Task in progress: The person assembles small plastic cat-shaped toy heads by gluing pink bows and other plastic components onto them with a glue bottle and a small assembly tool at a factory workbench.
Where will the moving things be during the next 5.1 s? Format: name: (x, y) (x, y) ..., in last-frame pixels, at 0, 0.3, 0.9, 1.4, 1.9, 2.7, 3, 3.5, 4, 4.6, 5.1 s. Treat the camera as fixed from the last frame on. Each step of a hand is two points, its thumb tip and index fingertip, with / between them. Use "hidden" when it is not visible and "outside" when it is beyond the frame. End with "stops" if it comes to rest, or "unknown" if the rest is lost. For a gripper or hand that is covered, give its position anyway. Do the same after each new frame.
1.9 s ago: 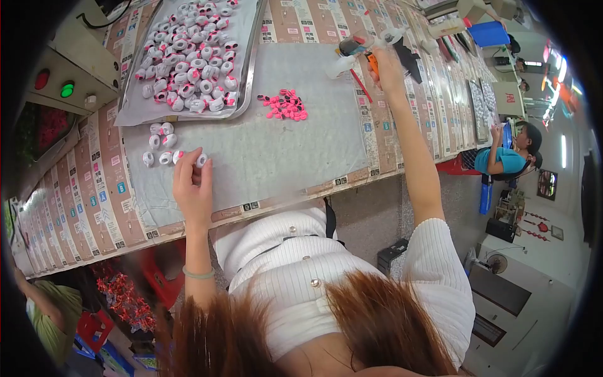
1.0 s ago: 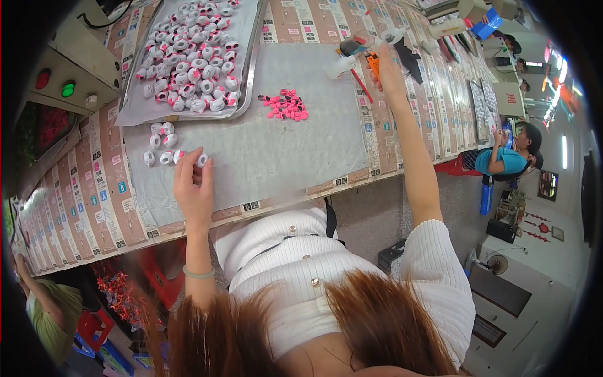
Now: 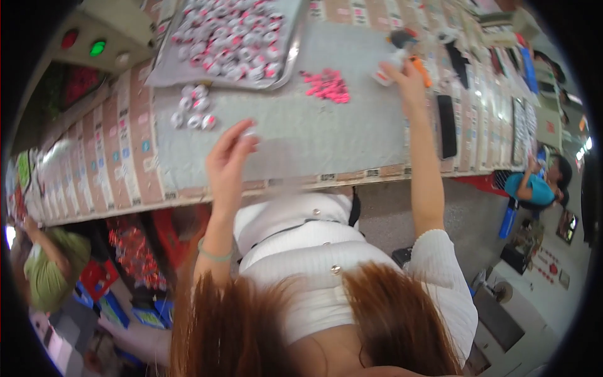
white cat toy head with pink bow: (251, 138) (287, 129) (294, 136) (295, 137) (296, 138) (294, 138) (296, 138) (295, 139) (293, 138) (279, 128) (285, 134)
translucent glue bottle: (390, 68) (378, 121) (372, 153) (364, 152) (362, 153) (357, 159) (365, 156) (363, 154) (359, 158) (393, 81) (390, 87)
left hand: (250, 140)/(245, 119) (297, 140)/(289, 114) (305, 145)/(295, 126) (305, 147)/(296, 126) (307, 147)/(297, 126) (304, 148)/(295, 127) (305, 148)/(298, 127) (303, 150)/(298, 129) (301, 149)/(296, 127) (281, 136)/(280, 119) (288, 143)/(285, 125)
right hand: (387, 63)/(387, 60) (384, 120)/(368, 101) (360, 162)/(385, 137) (354, 160)/(378, 135) (353, 162)/(377, 137) (348, 165)/(371, 142) (355, 162)/(380, 139) (355, 161)/(380, 138) (353, 164)/(376, 140) (381, 79)/(403, 74) (324, 93)/(326, 85)

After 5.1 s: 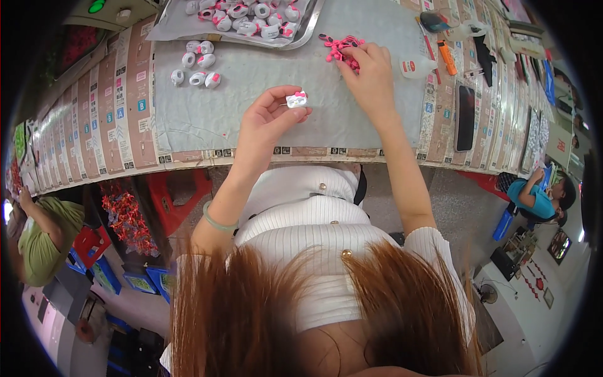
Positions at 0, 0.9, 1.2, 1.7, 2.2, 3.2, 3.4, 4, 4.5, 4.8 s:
white cat toy head with pink bow: (297, 99) (292, 103) (289, 102) (300, 106) (305, 107) (314, 111) (320, 114) (323, 117) (325, 118) (329, 121)
miniature pink sunglasses: hidden (328, 93) (332, 94) (339, 89) (341, 86) (315, 114) (318, 120) (325, 124) stops
left hand: (300, 109)/(298, 89) (295, 111)/(294, 93) (294, 111)/(292, 93) (302, 115)/(300, 94) (309, 117)/(305, 93) (317, 124)/(315, 97) (321, 127)/(321, 100) (320, 130)/(321, 105) (322, 128)/(323, 107) (327, 130)/(314, 98)
right hand: (344, 61)/(346, 54) (335, 94)/(335, 87) (337, 98)/(337, 90) (341, 96)/(340, 89) (346, 95)/(344, 88) (337, 127)/(322, 114) (338, 130)/(330, 113) (337, 129)/(334, 110) (339, 129)/(336, 112) (334, 118)/(332, 106)

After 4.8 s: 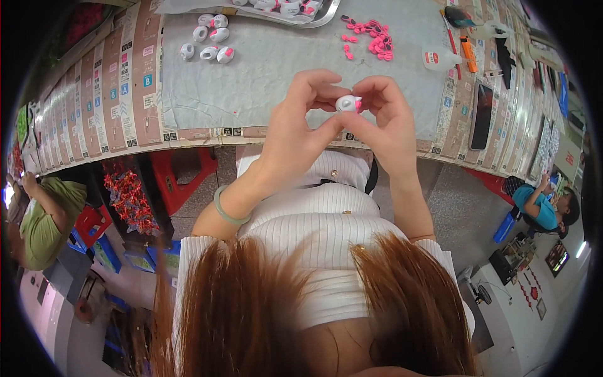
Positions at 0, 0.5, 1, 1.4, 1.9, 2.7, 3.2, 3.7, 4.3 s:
left hand: (347, 113)/(335, 79) (345, 118)/(334, 89) (339, 111)/(341, 81) (342, 115)/(346, 87) (341, 121)/(343, 90) unknown
right hand: (354, 102)/(353, 89) (357, 100)/(353, 90) (387, 98)/(377, 88) (356, 115)/(358, 92) (355, 120)/(357, 98) (354, 122)/(359, 101) (361, 125)/(364, 101) (362, 126)/(364, 100) (357, 124)/(360, 92)

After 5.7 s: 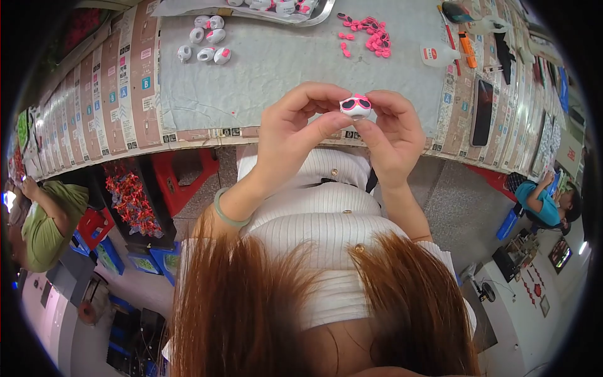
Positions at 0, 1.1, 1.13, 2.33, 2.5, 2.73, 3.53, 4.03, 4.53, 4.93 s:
white cat toy head with pink bow: (355, 107) (357, 88) (346, 89) (332, 95) (330, 95) stops
miniature pink sunglasses: (355, 103) (354, 93) (342, 91) (327, 96) (325, 95) stops
slim black-tipped assembly tool: (493, 69) hidden hidden (382, 113) (376, 116) (371, 115) (368, 114) stops
left hand: (344, 118)/(345, 94) (345, 102)/(347, 69) (350, 104)/(352, 69) (349, 112)/(344, 80) (349, 111)/(342, 77) (347, 109)/(338, 77) (344, 104)/(335, 76) (348, 105)/(338, 77) (345, 100)/(334, 74) (346, 107)/(338, 80)
right hand: (355, 123)/(370, 95) (492, 64)/(494, 73) (492, 65)/(494, 75) (370, 135)/(374, 117) (376, 131)/(380, 103) (373, 133)/(375, 104) (371, 131)/(372, 103) (373, 130)/(371, 105) (370, 127)/(369, 102) (374, 131)/(371, 94)

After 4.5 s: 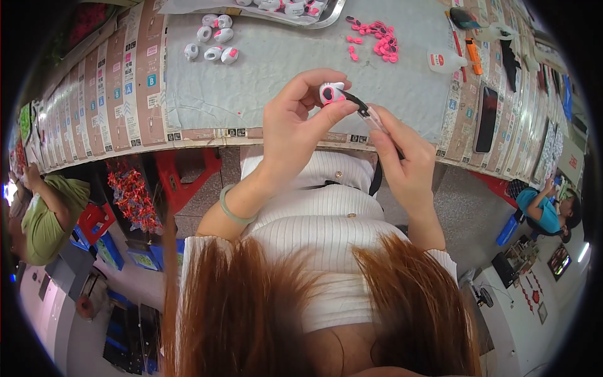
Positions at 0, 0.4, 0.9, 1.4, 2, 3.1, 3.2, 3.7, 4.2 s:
white cat toy head with pink bow: (332, 93) (333, 97) (330, 97) (333, 99) (329, 97) (353, 91) (355, 92) (362, 103) (359, 106)
miniature pink sunglasses: (328, 93) (330, 97) (327, 98) (329, 101) (326, 97) (351, 97) (353, 97) (361, 110) (359, 107)
slim black-tipped assembly tool: (372, 116) (374, 121) (369, 123) (371, 125) (367, 122) (458, 93) stops
left hand: (352, 104)/(342, 78) (353, 112)/(346, 84) (351, 111)/(342, 83) (354, 113)/(345, 86) (351, 109)/(342, 80) (342, 97)/(346, 74) (344, 104)/(347, 75) (355, 117)/(354, 86) (355, 120)/(349, 92)
right hand: (376, 132)/(375, 107) (379, 136)/(378, 99) (372, 137)/(368, 100) (375, 139)/(368, 104) (371, 135)/(365, 99) (456, 94)/(470, 85) (454, 96)/(470, 85) (366, 118)/(368, 93) (363, 122)/(367, 104)

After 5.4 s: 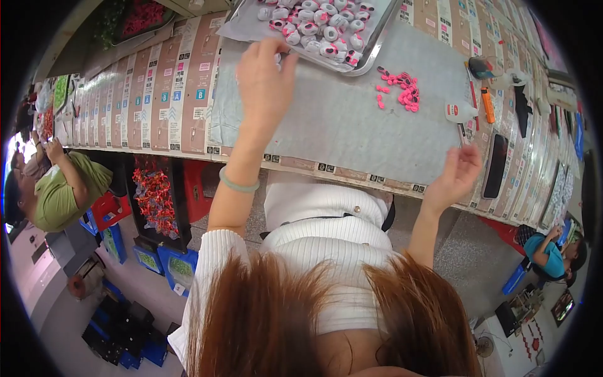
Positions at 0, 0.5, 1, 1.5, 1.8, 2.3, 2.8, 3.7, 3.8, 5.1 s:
white cat toy head with pink bow: hidden (263, 91) (320, 113) (354, 126) (358, 128) (357, 129) (357, 130) (357, 132) (358, 133) (345, 120)
translucent glue bottle: (459, 111) (462, 112) (465, 135) (421, 164) (434, 175) (426, 172) (420, 172) hidden hidden (459, 89)
left hand: (297, 54)/(287, 44) (270, 88)/(260, 73) (321, 115)/(322, 99) (362, 140)/(363, 118) (364, 140)/(361, 118) unknown
right hand: (446, 148)/(461, 140) (451, 108)/(484, 108) (470, 131)/(480, 118) (408, 174)/(425, 145) (418, 183)/(452, 162) (411, 180)/(444, 162) (403, 182)/(437, 162) unknown

